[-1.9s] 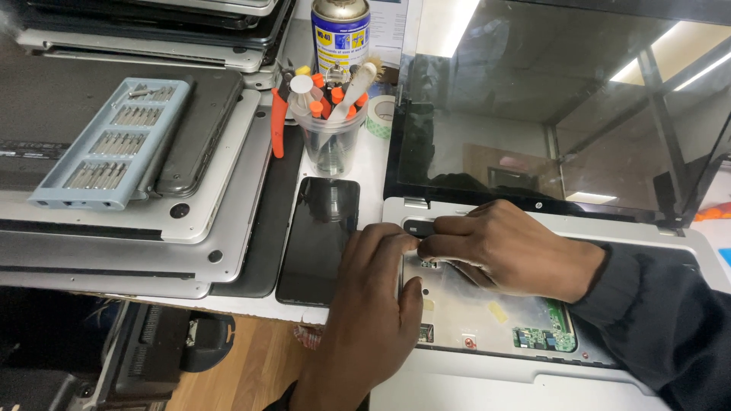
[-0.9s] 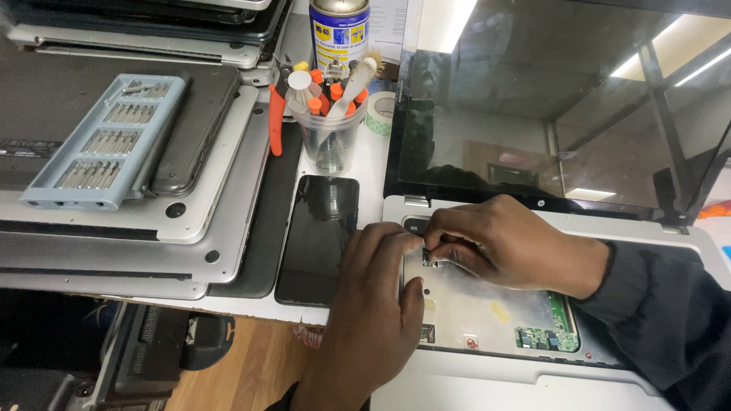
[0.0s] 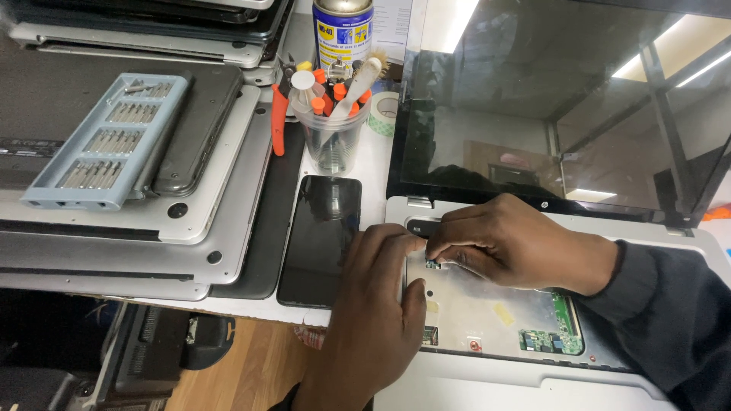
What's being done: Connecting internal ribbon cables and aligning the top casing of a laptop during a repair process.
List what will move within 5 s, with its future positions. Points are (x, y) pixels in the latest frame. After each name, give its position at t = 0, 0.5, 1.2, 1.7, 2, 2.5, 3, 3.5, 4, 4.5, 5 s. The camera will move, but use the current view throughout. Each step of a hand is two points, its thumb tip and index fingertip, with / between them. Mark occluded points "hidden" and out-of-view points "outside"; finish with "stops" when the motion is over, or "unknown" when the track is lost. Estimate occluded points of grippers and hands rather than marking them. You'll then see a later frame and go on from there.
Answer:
left hand: (416, 281)/(423, 245) (415, 281)/(422, 247) (415, 281)/(423, 246) (415, 281)/(423, 247) (416, 281)/(425, 246) (415, 282)/(424, 249) (425, 285)/(433, 256) (477, 330)/(443, 272) (468, 312)/(441, 274) (471, 312)/(453, 262) (451, 311)/(445, 269)
right hand: (440, 254)/(433, 261) (438, 253)/(431, 259) (442, 250)/(430, 259) (436, 250)/(433, 248) (431, 253)/(433, 251) (432, 255)/(438, 256) (435, 251)/(441, 255) (437, 254)/(442, 257) (437, 263)/(453, 242) (443, 258)/(454, 245) (525, 222)/(517, 223)

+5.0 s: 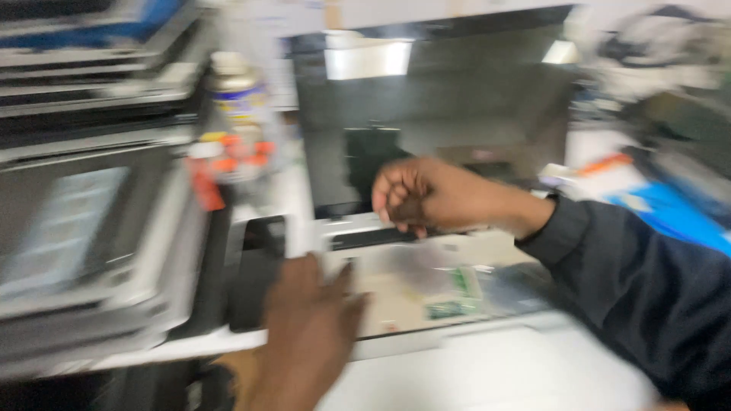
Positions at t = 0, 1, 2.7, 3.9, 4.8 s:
left hand: (362, 302)/(351, 268) (350, 293)/(336, 266) (370, 292)/(351, 269) (363, 269)/(337, 264) (337, 275)/(338, 304)
right hand: (394, 215)/(384, 217) (676, 235)/(662, 228) (608, 236)/(593, 228) (338, 233)/(337, 253) (337, 242)/(334, 263)

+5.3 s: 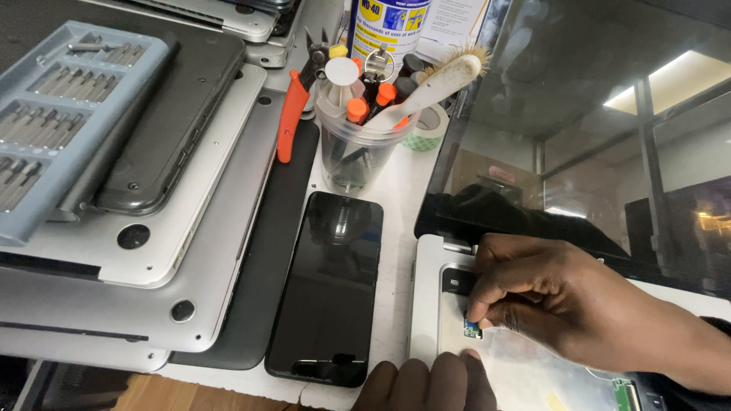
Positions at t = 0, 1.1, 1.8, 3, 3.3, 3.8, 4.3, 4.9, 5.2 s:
left hand: (464, 346)/(465, 385) (463, 348)/(463, 404) (500, 393)/(466, 361) (505, 393)/(468, 364) (506, 392)/(468, 367) (505, 394)/(466, 361) (507, 397)/(468, 361) (507, 393)/(467, 361) (503, 393)/(466, 360)

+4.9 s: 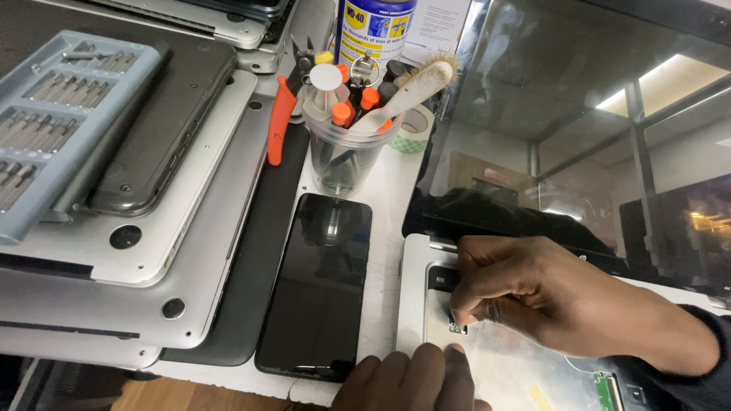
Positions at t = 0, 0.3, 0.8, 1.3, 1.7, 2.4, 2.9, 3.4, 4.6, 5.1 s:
left hand: (489, 384)/(454, 356) (486, 384)/(452, 355) (487, 387)/(453, 355) (488, 380)/(452, 353) (489, 382)/(452, 353) (485, 380)/(452, 354) (490, 386)/(451, 352) (488, 382)/(450, 354) (477, 401)/(453, 352) (468, 401)/(454, 351)
right hand: (467, 306)/(464, 334) (462, 310)/(455, 324) (460, 312)/(456, 321) (465, 305)/(463, 333) (465, 305)/(463, 332) (462, 306)/(457, 330) (458, 311)/(463, 317) (466, 325)/(462, 325) (477, 319)/(465, 319) (475, 326)/(473, 331)

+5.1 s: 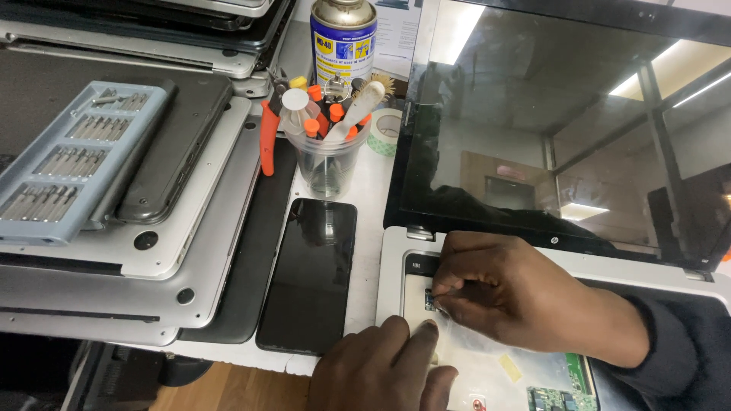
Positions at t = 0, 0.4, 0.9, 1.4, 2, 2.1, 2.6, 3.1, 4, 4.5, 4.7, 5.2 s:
left hand: (445, 373)/(429, 328) (446, 373)/(431, 328) (423, 325)/(422, 319) (430, 303)/(436, 308) (420, 310)/(437, 304) (418, 311)/(435, 304) (421, 312)/(438, 306) (430, 303)/(444, 307) (433, 310)/(445, 315) (436, 306)/(449, 312) (439, 299)/(440, 304) (450, 305)/(430, 306)
right hand: (440, 303)/(439, 307) (435, 298)/(430, 305) (456, 295)/(456, 302) (470, 291)/(473, 297) (463, 303)/(457, 309) (455, 306)/(453, 309) (449, 307)/(446, 300) (458, 291)/(454, 288) outside outside outside outside

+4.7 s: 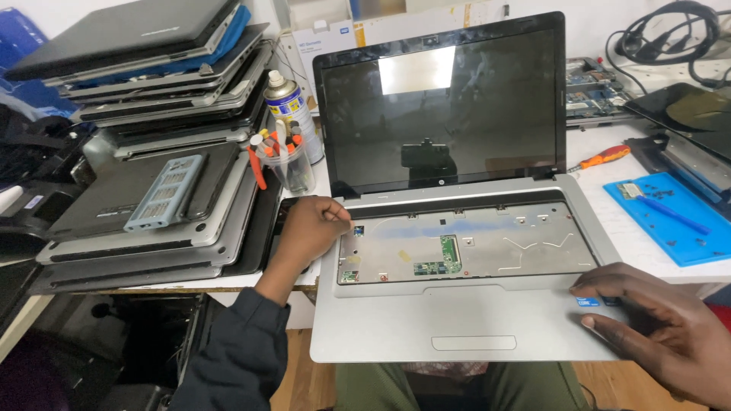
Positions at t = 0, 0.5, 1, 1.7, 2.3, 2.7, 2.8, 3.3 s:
left hand: (350, 223)/(350, 225) (365, 229)/(347, 229) (362, 231)/(347, 229) (360, 231)/(347, 228) (356, 218)/(344, 224) (358, 263)/(354, 245) (393, 309)/(384, 274) (480, 372)/(472, 283)
right hand: (588, 319)/(570, 297) (587, 318)/(571, 298) (587, 320)/(572, 299) (584, 320)/(570, 296) (597, 316)/(583, 298) outside outside (722, 374)/(719, 365)

